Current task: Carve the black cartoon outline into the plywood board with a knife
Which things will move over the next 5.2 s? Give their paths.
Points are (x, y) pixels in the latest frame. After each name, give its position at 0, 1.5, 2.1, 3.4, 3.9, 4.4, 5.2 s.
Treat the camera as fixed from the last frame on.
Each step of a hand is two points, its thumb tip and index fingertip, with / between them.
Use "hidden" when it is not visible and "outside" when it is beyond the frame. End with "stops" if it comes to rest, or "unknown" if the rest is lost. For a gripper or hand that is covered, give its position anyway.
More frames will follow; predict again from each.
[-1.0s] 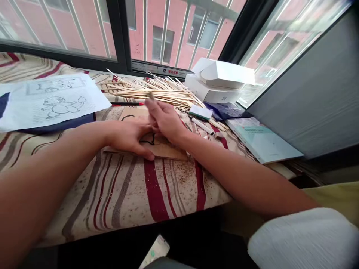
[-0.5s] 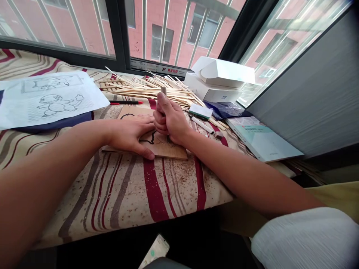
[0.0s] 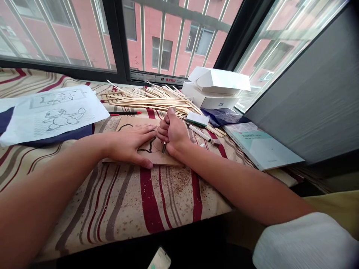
plywood board with black cartoon outline: (144, 143) (137, 154) (132, 157) (140, 176) hidden hidden (136, 173)
wooden-handled carving knife: (169, 131) (181, 132) (180, 129) (158, 117) (145, 124) (151, 119) (158, 121)
left hand: (153, 168)/(159, 133) (135, 121)/(139, 113) (141, 124)/(139, 121) (148, 131)/(152, 134) unknown
right hand: (169, 95)/(170, 117) (184, 141)/(185, 138) (175, 140)/(182, 135) (142, 97)/(158, 117) (122, 110)/(146, 127) (137, 99)/(149, 116) (146, 95)/(156, 114)

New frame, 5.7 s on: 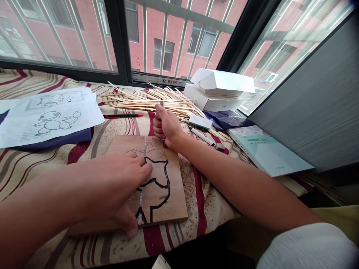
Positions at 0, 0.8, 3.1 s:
left hand: (131, 228)/(140, 183) (143, 227)/(149, 180) (137, 226)/(146, 180)
right hand: (153, 97)/(161, 117) (140, 93)/(157, 116) unknown

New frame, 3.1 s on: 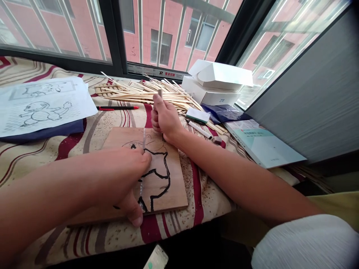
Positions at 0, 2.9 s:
left hand: (133, 218)/(142, 173) (143, 123)/(140, 128)

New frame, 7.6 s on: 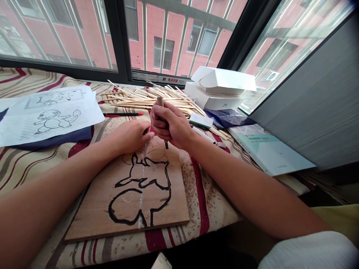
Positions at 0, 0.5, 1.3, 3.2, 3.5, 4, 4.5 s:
plywood board with black cartoon outline: (134, 183) (135, 182) (135, 183) (143, 179) (139, 178) (137, 176) (135, 179)
wooden-handled carving knife: (163, 123) (163, 123) (161, 123) (155, 127) (154, 132) (169, 118) (199, 98)
left hand: (151, 134)/(148, 135) (150, 132)/(152, 134) (149, 136)/(151, 138) (144, 134)/(146, 137) (143, 136)/(147, 137) (141, 130)/(138, 133) (157, 136)/(147, 136)
right hand: (148, 103)/(159, 114) (146, 98)/(159, 114) (144, 99)/(154, 114) (142, 106)/(149, 117) (144, 110)/(150, 120) (157, 88)/(166, 108) (192, 72)/(194, 91)

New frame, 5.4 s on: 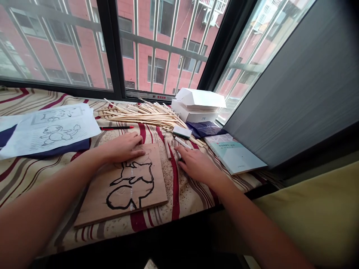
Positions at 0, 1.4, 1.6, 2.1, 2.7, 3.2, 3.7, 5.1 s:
thin metal file with dark handle: (179, 155) (157, 150) (158, 148) (158, 148) (159, 152) (154, 159) (154, 157) (156, 154)
left hand: (145, 151)/(139, 148) (141, 142)/(135, 146) (141, 142)/(135, 146) (142, 142)/(135, 146) stops
right hand: (179, 161)/(174, 150) (161, 151)/(168, 154) (161, 149)/(168, 151) (160, 149)/(166, 151) (164, 152)/(156, 153) (171, 164)/(155, 156) (173, 160)/(157, 155) (170, 153)/(155, 153)

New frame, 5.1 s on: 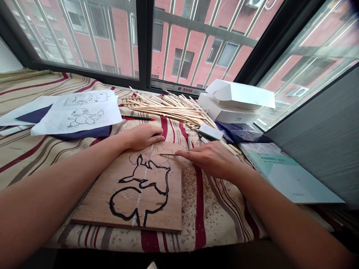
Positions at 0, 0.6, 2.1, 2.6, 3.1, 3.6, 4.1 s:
right hand: (194, 155)/(176, 152) (201, 163)/(180, 155) (198, 155)/(180, 153) (197, 158)/(179, 157) (198, 158)/(181, 156) (194, 157)/(179, 156) (193, 157)/(179, 156)

